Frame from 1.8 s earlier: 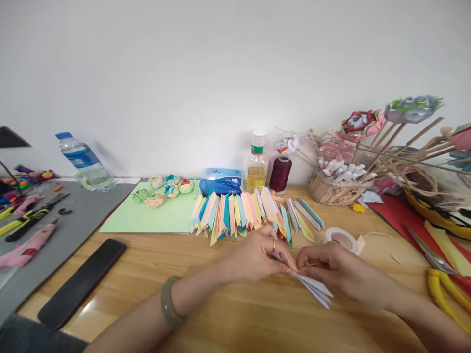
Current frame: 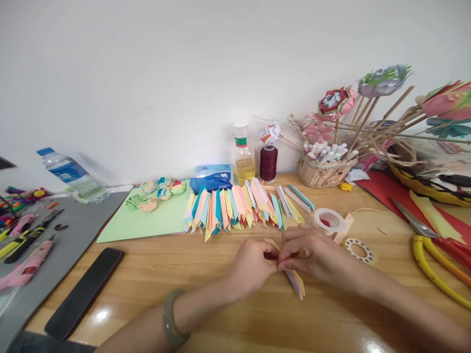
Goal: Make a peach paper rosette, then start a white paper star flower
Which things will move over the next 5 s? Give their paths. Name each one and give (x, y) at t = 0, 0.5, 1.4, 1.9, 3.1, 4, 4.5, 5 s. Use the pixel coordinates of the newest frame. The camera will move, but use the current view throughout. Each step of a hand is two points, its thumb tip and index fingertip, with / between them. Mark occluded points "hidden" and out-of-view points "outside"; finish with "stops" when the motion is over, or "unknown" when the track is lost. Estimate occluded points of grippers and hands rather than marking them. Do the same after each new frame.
white folded paper bundle: (291, 277) (288, 275) (289, 276) (290, 278) (288, 279) (283, 271) (284, 270) (280, 267)
thin cream string: hidden (298, 239) (297, 239) (299, 237) (273, 254) (270, 268) (273, 271) (300, 238)
left hand: (294, 266)/(286, 268) (285, 264)/(284, 265) (289, 267)/(284, 263) (289, 268)/(282, 265) (277, 264)/(282, 263) (280, 265)/(280, 275) (279, 264)/(279, 277) (276, 265)/(271, 263)
right hand: (278, 261)/(282, 269) (292, 268)/(286, 268) (291, 257)/(285, 266) (297, 261)/(292, 268) (291, 260)/(284, 264) (296, 260)/(290, 264) (289, 262)/(285, 266) (293, 265)/(292, 276)

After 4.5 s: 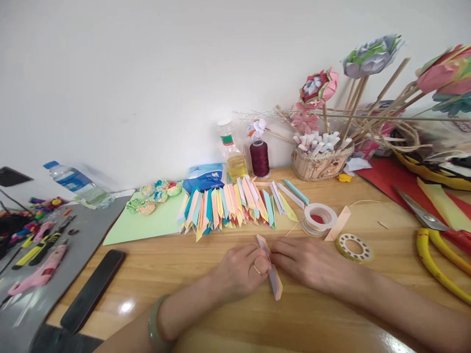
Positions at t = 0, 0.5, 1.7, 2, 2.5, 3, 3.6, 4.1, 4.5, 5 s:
white folded paper bundle: (271, 269) (267, 265) (270, 266) (269, 263) (270, 256) (272, 257) (274, 261) (271, 262) stops
thin cream string: (260, 270) (287, 235) (278, 233) (277, 232) (277, 234) (278, 239) (272, 236) (273, 243) (278, 242) (272, 234)
left hand: (265, 262)/(265, 276) (264, 263)/(258, 262) (263, 256)/(265, 263) (257, 257)/(262, 266) (262, 259)/(264, 264) (265, 270)/(271, 275) (265, 256)/(264, 263) (261, 257)/(260, 266) (270, 263)/(263, 266) (273, 263)/(266, 258)
right hand: (275, 261)/(274, 264) (279, 263)/(280, 274) (279, 269)/(271, 276) (278, 270)/(270, 272) (280, 260)/(273, 266) (277, 260)/(279, 273) (283, 264)/(281, 275) (282, 263)/(279, 273) (281, 261)/(280, 271) (284, 262)/(283, 273)

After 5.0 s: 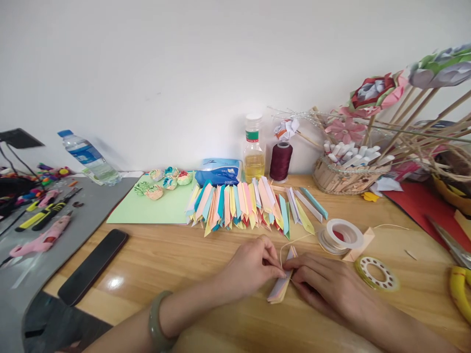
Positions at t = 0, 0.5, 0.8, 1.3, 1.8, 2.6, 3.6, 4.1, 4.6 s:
white folded paper bundle: (283, 277) (283, 279) (286, 280) (291, 269) (291, 275) stops
thin cream string: (288, 244) (288, 247) (290, 249) (289, 251) (296, 270) (302, 251) (307, 257) (310, 257) (310, 254)
left hand: (286, 275)/(279, 268) (283, 277)/(290, 280) (283, 275)/(290, 281) (284, 275)/(291, 280) (285, 275)/(294, 286) (284, 277)/(291, 286) (284, 278)/(291, 281) (279, 276)/(288, 280) (282, 282)/(285, 276)
right hand: (299, 276)/(297, 288) (296, 274)/(291, 282) (297, 275)/(294, 285) (301, 279)/(291, 288) (312, 279)/(289, 263) (297, 277)/(295, 288) (296, 284)/(289, 286) (294, 283)/(290, 288) (294, 280)/(293, 288)

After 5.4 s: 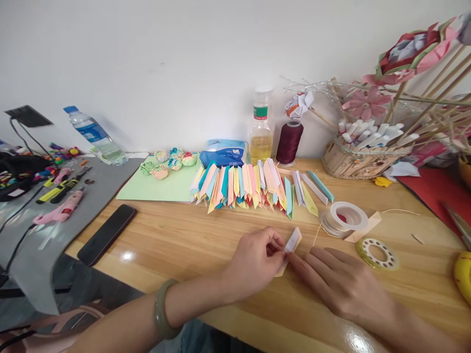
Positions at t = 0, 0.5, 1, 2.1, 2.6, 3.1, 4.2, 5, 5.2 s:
left hand: (283, 254)/(286, 253) (285, 257)/(286, 248) (282, 256)/(283, 251) (281, 256)/(283, 259) (284, 257)/(282, 262) (286, 255)/(281, 259) (286, 258)/(282, 260) (285, 257)/(284, 261) (279, 251)/(279, 260)
right hand: (308, 269)/(292, 260) (305, 269)/(289, 260) (304, 268)/(289, 260) (291, 253)/(290, 262) (292, 253)/(290, 261) (291, 252)/(292, 262) (293, 252)/(291, 261) (308, 263)/(297, 264) (319, 276)/(303, 275)

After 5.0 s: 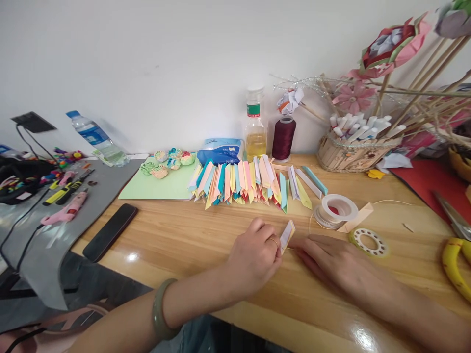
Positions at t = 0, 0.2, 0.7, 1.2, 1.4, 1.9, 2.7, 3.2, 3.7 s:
white folded paper bundle: (286, 238) (285, 240) (292, 258) (285, 242) (285, 246) (285, 241) (285, 232) stops
thin cream string: (309, 228) (313, 232) (319, 233) (295, 250) (317, 235) (315, 229) (314, 224) (290, 237) (290, 244)
left hand: (279, 247)/(278, 252) (273, 242)/(273, 251) (305, 281)/(287, 246) (283, 257)/(290, 247) (281, 254)/(288, 248) (282, 248)/(281, 245) (278, 245)/(276, 246) (276, 245)/(273, 247) (281, 243)/(277, 246)
right hand: (300, 252)/(291, 254) (309, 262)/(295, 263) (302, 263)/(295, 262) (301, 254)/(290, 250) (297, 253)/(286, 252) (294, 241)/(288, 253) (290, 234)/(288, 251) (289, 233)/(285, 248) (294, 241)/(286, 248)

